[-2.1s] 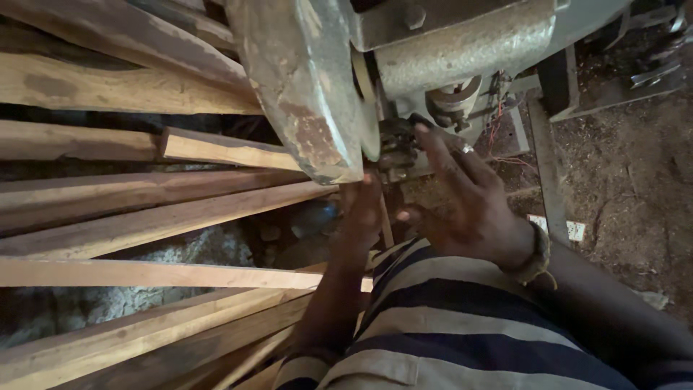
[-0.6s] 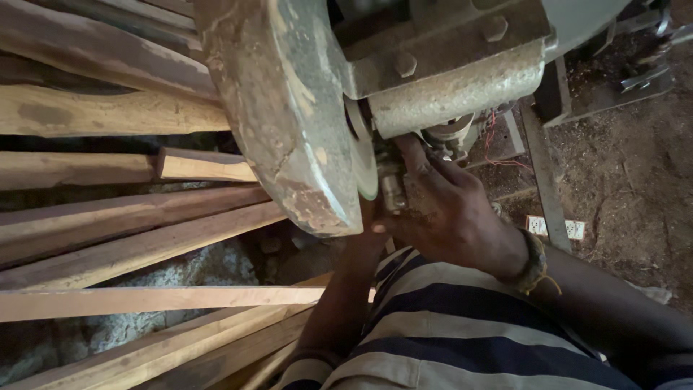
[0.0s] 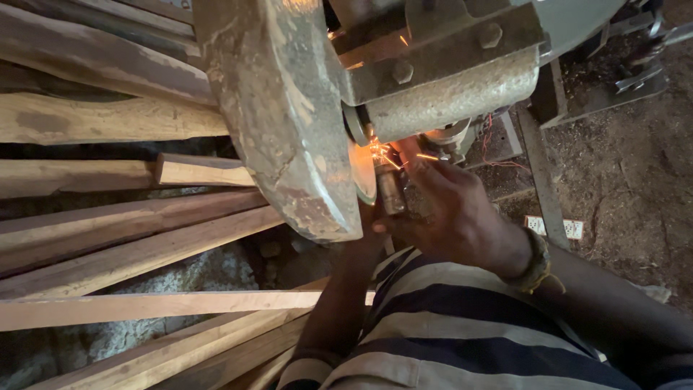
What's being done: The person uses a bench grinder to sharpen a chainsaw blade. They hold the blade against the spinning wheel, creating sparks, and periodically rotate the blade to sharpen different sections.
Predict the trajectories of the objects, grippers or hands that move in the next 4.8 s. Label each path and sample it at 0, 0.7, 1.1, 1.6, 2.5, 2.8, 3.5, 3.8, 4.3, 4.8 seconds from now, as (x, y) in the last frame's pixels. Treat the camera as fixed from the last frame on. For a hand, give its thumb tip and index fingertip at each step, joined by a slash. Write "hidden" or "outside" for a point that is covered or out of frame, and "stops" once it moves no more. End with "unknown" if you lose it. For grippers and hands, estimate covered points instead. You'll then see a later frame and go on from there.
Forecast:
metal saw chain loop: (388, 163) (380, 155) (380, 171) (399, 191) (383, 160) (377, 162) (383, 167) (386, 167) (385, 165) (383, 161)
left hand: (382, 179)/(383, 161) (380, 181)/(377, 164) (366, 195)/(365, 180) (383, 179)/(390, 161) (374, 187)/(361, 154) (364, 206)/(354, 149) (391, 188)/(379, 161) (394, 188)/(382, 160) (394, 183)/(382, 155) (386, 178)/(377, 150)
right hand: (377, 237)/(405, 135) (377, 200)/(385, 127) (370, 229)/(372, 161) (374, 207)/(381, 158) (385, 232)/(407, 155) (389, 220)/(403, 146) (374, 234)/(402, 142) (375, 237)/(401, 144) (376, 236)/(404, 143) (372, 235)/(399, 144)

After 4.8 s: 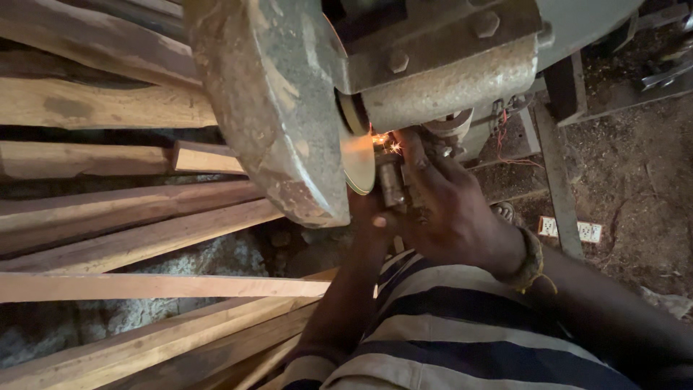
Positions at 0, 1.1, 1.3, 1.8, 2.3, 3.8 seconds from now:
metal saw chain loop: (388, 154) (392, 163) (373, 166) (398, 158) (396, 160) (375, 159)
left hand: (391, 171)/(384, 142) (366, 201)/(365, 149) (345, 186)/(372, 143) (358, 171)/(405, 137) (370, 167)/(402, 136) (363, 168)/(379, 132)
right hand: (372, 228)/(402, 136) (380, 241)/(406, 154) (391, 236)/(410, 162) (408, 208)/(427, 141) (404, 206)/(419, 145) (386, 215)/(392, 173)

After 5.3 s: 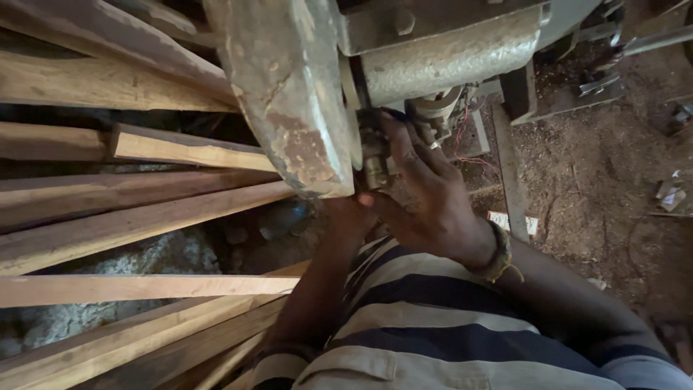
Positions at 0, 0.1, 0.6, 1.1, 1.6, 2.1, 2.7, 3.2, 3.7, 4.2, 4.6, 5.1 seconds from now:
metal saw chain loop: (372, 136) (371, 137) (372, 141) (372, 135) (389, 145) (393, 173) (484, 225) (559, 227) (581, 202) (585, 199) (588, 203) (591, 208)
left hand: (381, 177)/(344, 144) (382, 176)/(346, 143) (383, 169)/(357, 136) (379, 169)/(359, 141) (361, 175)/(350, 147) (350, 191)/(346, 177) (453, 264)/(453, 220) (555, 245)/(577, 219) (582, 207)/(618, 187) (595, 201)/(612, 180) (593, 204)/(597, 184) (588, 213)/(608, 193)
right hand: (365, 198)/(392, 116) (365, 199)/(391, 115) (361, 202)/(391, 115) (366, 199)/(390, 117) (394, 180)/(414, 133) (423, 178)/(425, 159) (512, 213)/(508, 202) (553, 220)/(552, 208) (568, 214)/(565, 202) (570, 214)/(570, 201) (579, 217)/(580, 203) (582, 220)/(582, 206)

